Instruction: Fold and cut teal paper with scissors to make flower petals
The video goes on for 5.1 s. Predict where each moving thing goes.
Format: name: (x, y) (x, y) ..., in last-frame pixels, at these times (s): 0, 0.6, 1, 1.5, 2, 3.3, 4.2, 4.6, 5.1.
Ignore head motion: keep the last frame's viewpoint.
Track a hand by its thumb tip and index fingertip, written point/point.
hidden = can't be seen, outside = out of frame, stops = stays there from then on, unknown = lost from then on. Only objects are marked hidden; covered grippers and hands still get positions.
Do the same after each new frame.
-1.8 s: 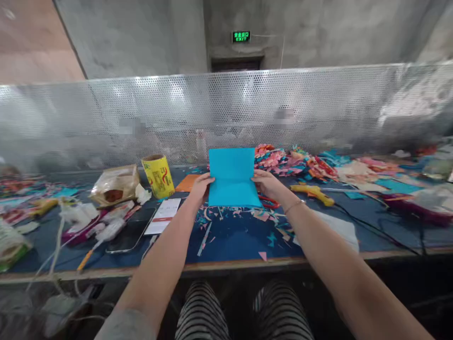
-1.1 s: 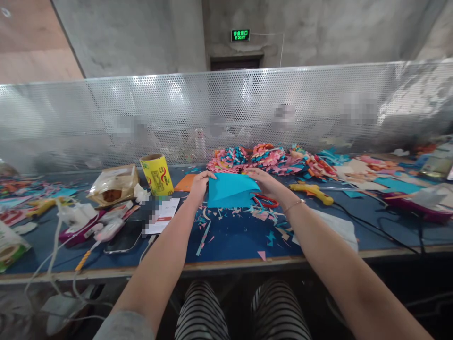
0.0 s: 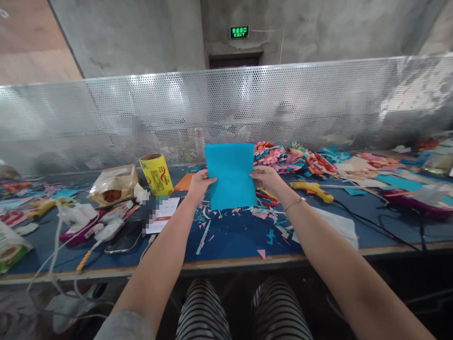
teal paper sheets: (231, 176) (232, 187) (231, 184) (232, 169) (221, 172) (222, 175) (223, 168) (224, 167) (227, 163)
left hand: (219, 177)/(217, 172) (214, 177)/(214, 174) (214, 171)/(214, 169) (219, 172)/(215, 176) (215, 169)/(214, 164) (217, 169)/(217, 167) (220, 170)/(223, 170) (225, 175)/(224, 172) (230, 183)/(227, 178)
right hand: (248, 175)/(249, 172) (252, 176)/(249, 172) (248, 176)/(248, 168) (250, 170)/(253, 160) (236, 181)/(237, 173) (234, 183)/(233, 179) (233, 186)/(235, 176) stops

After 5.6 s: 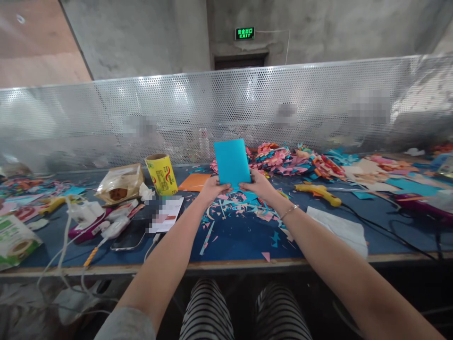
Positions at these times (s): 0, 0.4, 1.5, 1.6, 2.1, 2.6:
teal paper sheets: (232, 163) (234, 166) (238, 174) (239, 177) (242, 180) (242, 184)
left hand: (235, 185)/(231, 183) (234, 187)/(231, 185) (238, 189)/(233, 189) (239, 192)/(231, 192) (239, 195)/(227, 194) (238, 197)/(228, 195)
right hand: (238, 185)/(240, 174) (239, 189)/(243, 185) (245, 177)/(244, 177) (248, 175)/(248, 175) (253, 171)/(258, 174) (258, 165)/(256, 174)

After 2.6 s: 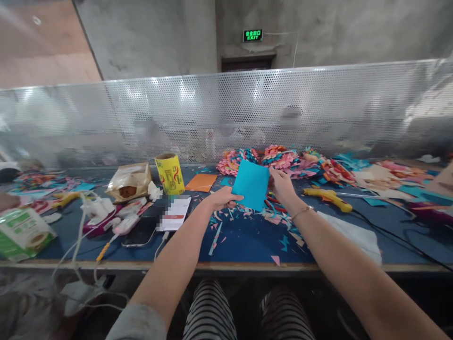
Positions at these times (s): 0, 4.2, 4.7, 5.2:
teal paper sheets: (251, 185) (241, 185) (246, 183) (246, 181)
right hand: (268, 167)/(266, 175) (251, 176)/(259, 183) stops

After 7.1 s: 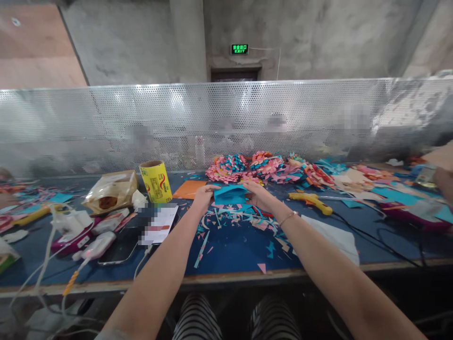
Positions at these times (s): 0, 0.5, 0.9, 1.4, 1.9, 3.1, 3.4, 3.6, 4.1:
left hand: (215, 194)/(220, 187) (217, 179)/(222, 183) (228, 191)/(222, 186) (227, 190)/(222, 186) (225, 190)/(220, 185) (230, 195)/(226, 190) stops

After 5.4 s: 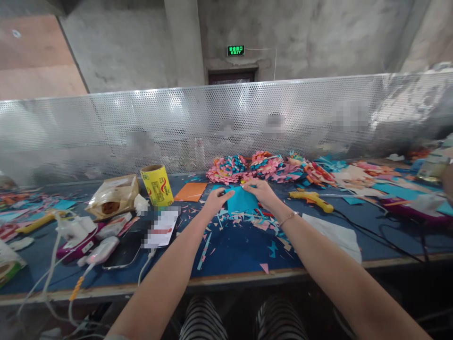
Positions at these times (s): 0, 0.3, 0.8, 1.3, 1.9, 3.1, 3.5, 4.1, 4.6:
teal paper sheets: (241, 199) (238, 200) (232, 194) (232, 194) (236, 199) (232, 187) (232, 187) (236, 197) (236, 202)
left hand: (235, 193)/(229, 197) (233, 190)/(225, 197) (225, 186)/(224, 190) (225, 186)/(223, 190) (231, 194)/(228, 193) (229, 191)/(224, 195) (230, 191)/(227, 193) (235, 195)/(225, 200) (226, 187)/(226, 192)
right hand: (241, 186)/(242, 188) (240, 187)/(239, 188) (239, 191)/(238, 190) (238, 192)/(239, 191) (238, 196)/(241, 195) (236, 192)/(238, 191) unknown

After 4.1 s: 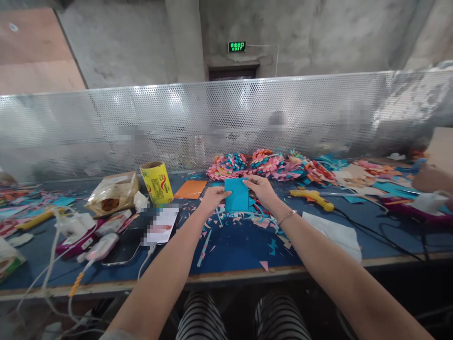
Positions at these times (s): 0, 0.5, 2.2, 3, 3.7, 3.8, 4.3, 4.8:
left hand: (235, 192)/(224, 198) (227, 184)/(226, 190) (226, 192)/(223, 189) (227, 191)/(224, 189) (227, 195)/(227, 189) (227, 196)/(228, 191) (223, 189)/(224, 185) (230, 191)/(226, 186)
right hand: (243, 181)/(245, 184) (239, 184)/(247, 190) (238, 191)/(233, 181) (237, 190)/(234, 185) (238, 194)/(231, 189) (240, 195)/(232, 189) (242, 185)/(235, 180) (239, 190)/(236, 183)

